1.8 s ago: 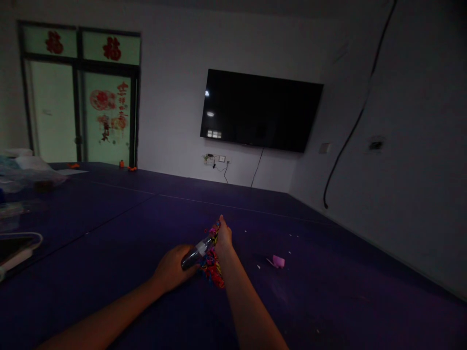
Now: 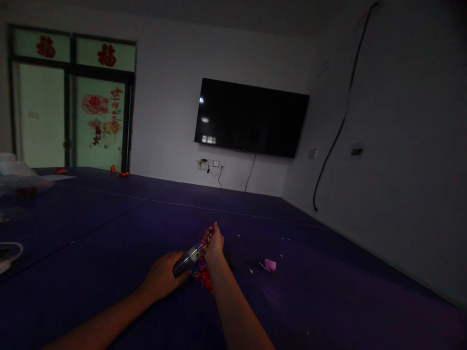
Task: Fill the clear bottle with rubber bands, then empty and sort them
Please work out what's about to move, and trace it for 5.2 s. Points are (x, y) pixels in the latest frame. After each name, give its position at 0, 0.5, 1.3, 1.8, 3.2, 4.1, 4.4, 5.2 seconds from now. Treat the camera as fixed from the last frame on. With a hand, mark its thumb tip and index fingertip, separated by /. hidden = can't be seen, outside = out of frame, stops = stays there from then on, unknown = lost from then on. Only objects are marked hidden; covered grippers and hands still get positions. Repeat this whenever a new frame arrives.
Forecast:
bunch of colorful rubber bands: (207, 239) (206, 237) (205, 239) hidden (204, 240) (202, 240) (201, 241) (198, 244)

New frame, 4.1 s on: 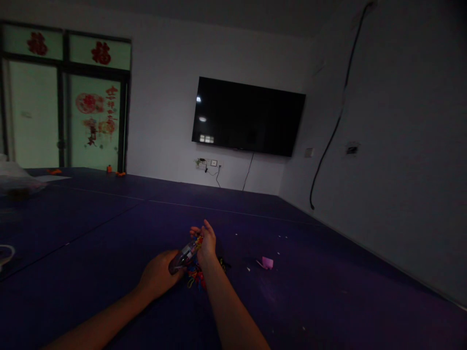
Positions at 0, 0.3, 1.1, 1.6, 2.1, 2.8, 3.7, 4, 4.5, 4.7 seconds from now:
clear plastic bottle: (184, 257) (184, 256) (182, 256) (183, 257) (184, 257) (176, 245) (168, 240) (171, 241) (172, 241) (176, 243)
bunch of colorful rubber bands: (199, 239) (198, 240) (195, 243) (197, 244) (202, 273) stops
left hand: (183, 269)/(184, 263) (182, 268)/(183, 265) (180, 268)/(182, 264) (182, 268)/(182, 266) (184, 269)/(184, 264) (184, 256)/(180, 247) (178, 247)/(172, 241) (181, 249)/(174, 242) (181, 252)/(176, 242) (182, 255)/(178, 244)
right hand: (202, 225)/(205, 221) (202, 223)/(200, 222) (191, 231)/(195, 224) (202, 223)/(202, 222) (203, 217)/(197, 218) (209, 207)/(198, 210) (199, 242)/(194, 245) (201, 248)/(197, 251) (190, 260)/(185, 259) (196, 260)/(188, 261)

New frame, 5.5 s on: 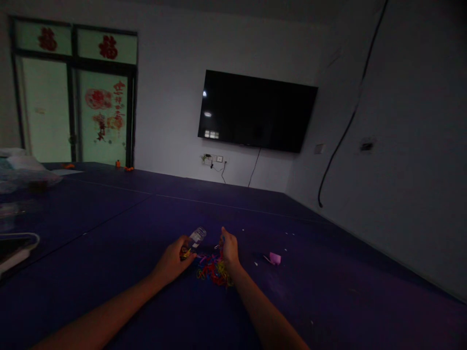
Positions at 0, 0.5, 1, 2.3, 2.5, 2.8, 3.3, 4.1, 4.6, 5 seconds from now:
bunch of colorful rubber bands: (217, 264) (223, 245) (215, 233) (213, 229) (214, 231) (213, 232) (212, 234) (209, 233) (206, 235) (204, 235)
left hand: (195, 255)/(193, 245) (194, 258)/(196, 248) (194, 261)/(197, 253) (193, 260)/(196, 255) (193, 260)/(197, 254) (193, 261)/(196, 253) (192, 260)/(195, 255) stops
right hand: (223, 228)/(223, 242) (231, 217)/(231, 228) (221, 213)/(220, 224) (218, 215)/(215, 224) (217, 216)/(213, 222) (220, 215)/(214, 224) (222, 215)/(214, 225) (218, 217)/(211, 224) (215, 220)/(208, 225) (206, 221)/(204, 224)

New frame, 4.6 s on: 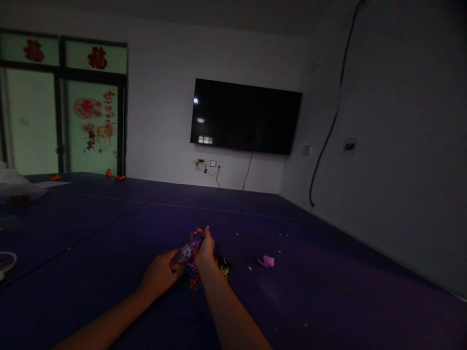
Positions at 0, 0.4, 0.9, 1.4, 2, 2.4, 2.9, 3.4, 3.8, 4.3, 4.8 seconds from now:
bunch of colorful rubber bands: (198, 242) (196, 242) (195, 242) (197, 241) (198, 243) (198, 244) (196, 246) (194, 251) (200, 276) stops
right hand: (207, 226)/(200, 231) (198, 227)/(196, 230) (194, 233)/(196, 228) (203, 224)/(194, 228) (200, 235)/(205, 222) (202, 231)/(196, 227) (196, 231)/(194, 224) (195, 227)/(195, 225) (208, 220)/(200, 223) (205, 220)/(187, 227) (203, 223)/(185, 231)

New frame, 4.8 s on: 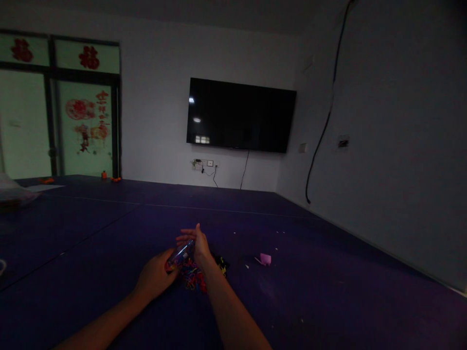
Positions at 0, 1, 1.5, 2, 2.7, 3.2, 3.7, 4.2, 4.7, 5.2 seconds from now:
clear plastic bottle: (180, 257) (181, 260) (185, 263) (185, 258) (161, 239) (154, 237) (154, 239) (152, 242) (161, 246) (169, 248)
bunch of colorful rubber bands: (197, 276) (197, 276) (197, 276) (197, 276) (197, 276) (210, 271) (214, 268) (204, 270) stops
left hand: (176, 267)/(180, 257) (178, 270)/(184, 255) (181, 271)/(188, 256) (185, 266)/(185, 252) (170, 243)/(164, 238) (164, 240)/(160, 246) (164, 245)/(160, 246) (161, 247)/(156, 249) (169, 255)/(166, 252) (176, 259)/(172, 251)
right hand: (199, 223)/(182, 232) (207, 217)/(190, 221) (206, 217)/(192, 222) (207, 208)/(197, 213) (203, 217)/(192, 223) (159, 292)/(165, 274) (182, 273)/(182, 259) (195, 261)/(198, 251) (189, 270)/(201, 253) (196, 265)/(194, 257)

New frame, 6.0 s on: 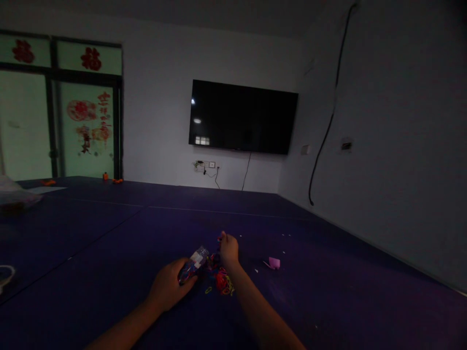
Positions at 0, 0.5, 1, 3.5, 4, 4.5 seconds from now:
bunch of colorful rubber bands: (219, 266) (218, 248) (217, 245) (210, 249) stops
right hand: (223, 231)/(219, 241) (223, 235)/(222, 240) (216, 232)/(219, 239) (216, 237)/(209, 239) (215, 233)/(210, 240) (219, 231)/(213, 244)

